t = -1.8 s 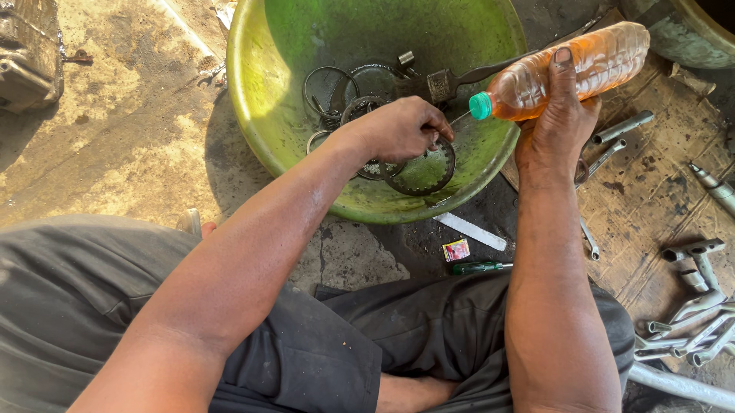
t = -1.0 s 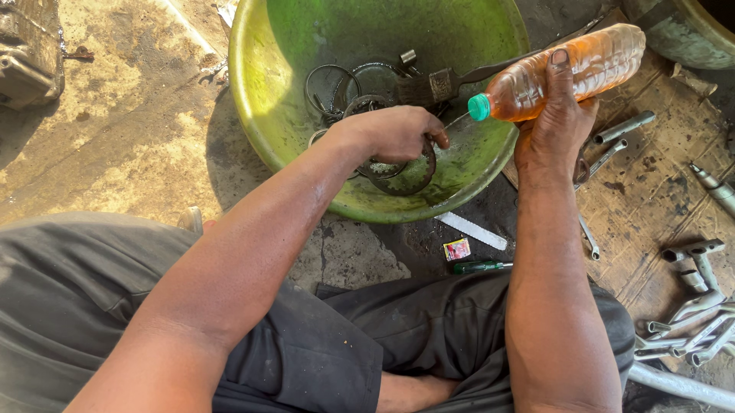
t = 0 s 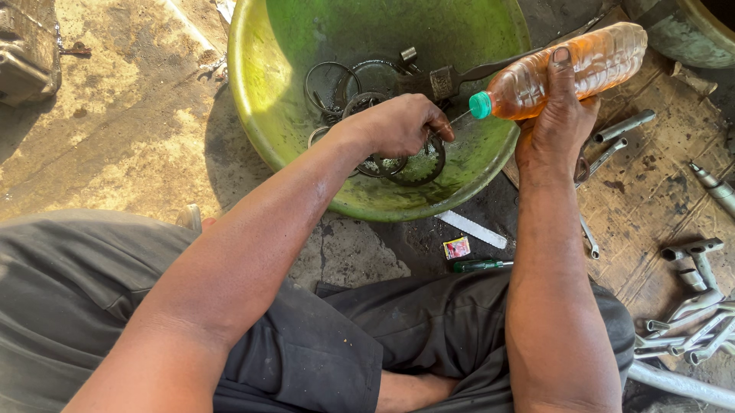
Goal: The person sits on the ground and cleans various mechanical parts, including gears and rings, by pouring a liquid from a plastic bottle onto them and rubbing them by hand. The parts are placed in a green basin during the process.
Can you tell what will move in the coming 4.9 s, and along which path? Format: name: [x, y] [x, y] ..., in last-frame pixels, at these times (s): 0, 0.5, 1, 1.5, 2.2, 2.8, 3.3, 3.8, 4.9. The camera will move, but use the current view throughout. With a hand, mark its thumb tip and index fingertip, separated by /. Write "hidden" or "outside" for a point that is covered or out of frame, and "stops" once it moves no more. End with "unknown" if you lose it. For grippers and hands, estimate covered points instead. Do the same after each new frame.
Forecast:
plastic bottle of orange liquid with green cap: [564, 71] [564, 70] [563, 70] [563, 71] [562, 69] [560, 72] [558, 70] [554, 70] [543, 68]
dark metal clutch plate ring with inner teeth: [410, 154] [408, 159] [403, 146] [420, 151] [427, 153] [414, 158] [419, 159] [420, 160] [432, 154]
left hand: [414, 137]/[450, 137] [448, 153]/[430, 147] [407, 143]/[442, 142] [447, 136]/[438, 131] [462, 125]/[445, 130] [439, 139]/[441, 137] [442, 127]/[450, 133] [449, 147]/[454, 136] [463, 127]/[459, 128]
right hand: [560, 60]/[573, 58] [562, 59]/[573, 55] [559, 59]/[571, 57] [560, 59]/[570, 57] [561, 57]/[569, 53] [560, 58]/[566, 54] [556, 58]/[562, 56] [550, 59]/[564, 55] [538, 60]/[559, 55]

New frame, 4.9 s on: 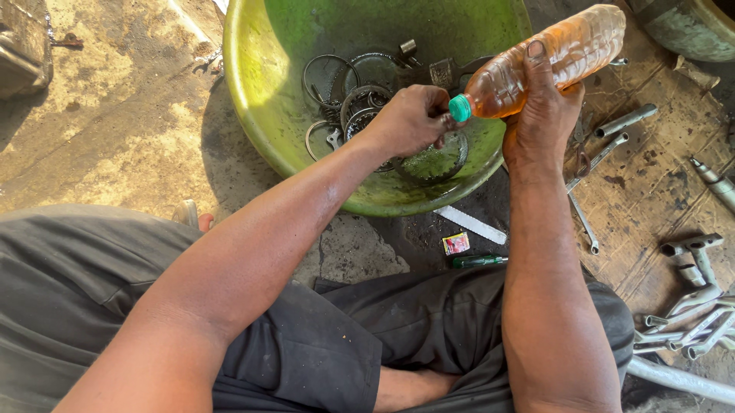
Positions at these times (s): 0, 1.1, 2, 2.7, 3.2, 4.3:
plastic bottle of orange liquid with green cap: [542, 62] [554, 61] [560, 63] [561, 61] [559, 60] [557, 68]
dark metal clutch plate ring with inner teeth: [430, 149] [427, 151] [415, 156] [429, 146] [423, 154] [422, 151]
left hand: [461, 122]/[457, 122] [443, 128]/[465, 121] [435, 131]/[455, 125] [451, 123]/[466, 116] [460, 155]/[442, 114] [436, 114]/[439, 122]
right hand: [537, 53]/[557, 49] [546, 52]/[571, 50] [555, 51]/[579, 49] [555, 51]/[576, 47] [549, 50]/[581, 49] [566, 52]/[555, 56]

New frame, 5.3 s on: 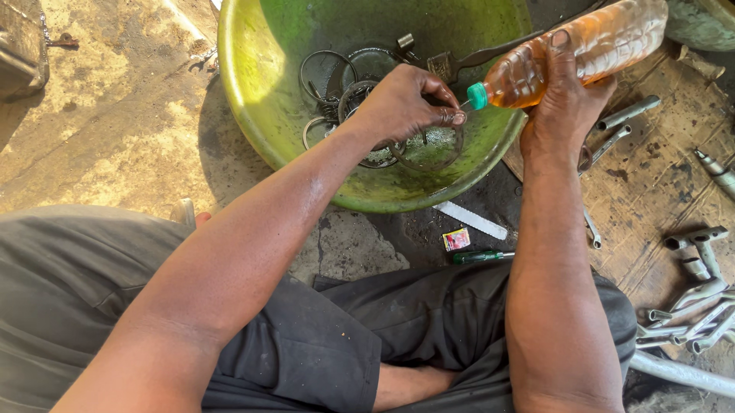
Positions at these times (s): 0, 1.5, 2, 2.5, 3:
plastic bottle of orange liquid with green cap: [572, 53] [571, 53] [578, 50] [585, 47] [586, 47]
dark metal clutch plate ring with inner teeth: [426, 135] [423, 87] [428, 103] [430, 132] [425, 132]
left hand: [458, 123]/[453, 116] [405, 38]/[414, 67] [403, 74]/[418, 77] [446, 125]/[467, 117] [447, 120]/[459, 112]
right hand: [557, 45]/[598, 48] [558, 45]/[596, 44] [563, 43]/[600, 43] [565, 42]/[619, 42] [564, 41]/[621, 46]

